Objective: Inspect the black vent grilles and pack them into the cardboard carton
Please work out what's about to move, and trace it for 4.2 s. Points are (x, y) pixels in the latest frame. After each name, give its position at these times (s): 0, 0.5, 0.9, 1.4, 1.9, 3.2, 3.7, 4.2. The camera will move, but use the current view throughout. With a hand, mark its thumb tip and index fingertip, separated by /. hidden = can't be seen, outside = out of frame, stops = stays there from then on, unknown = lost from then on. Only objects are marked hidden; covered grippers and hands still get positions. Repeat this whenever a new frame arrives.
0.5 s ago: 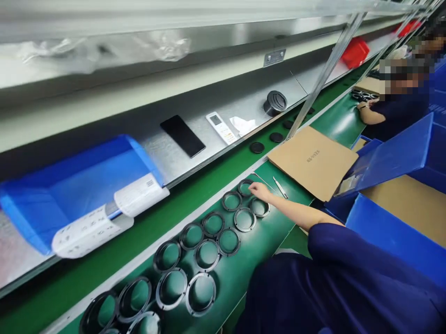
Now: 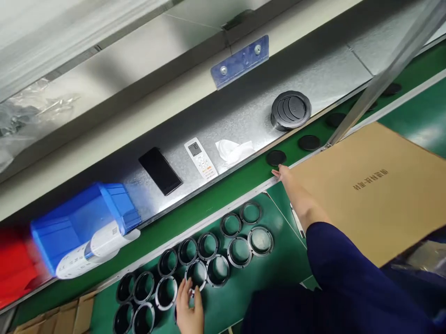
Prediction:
round black vent grille: (276, 158) (257, 169) (224, 246) (233, 281) (243, 275) (270, 244) stops
round black vent grille: (309, 143) (309, 143) (309, 143) (309, 143) (309, 143) (309, 143) (282, 156) (235, 245)
left hand: (197, 290)/(192, 283) (225, 263)/(221, 259) (207, 250)/(234, 239) (205, 283)/(228, 266) (213, 279)/(239, 261) (230, 272)/(233, 266) (239, 248)/(238, 245) (216, 249)/(227, 238)
right hand: (278, 165)/(278, 165) (257, 170)/(266, 174) (229, 278)/(230, 281) (237, 283)/(230, 270) (261, 267)/(242, 253) (279, 176)/(280, 170) (278, 156)/(283, 157) (246, 245)/(245, 237)

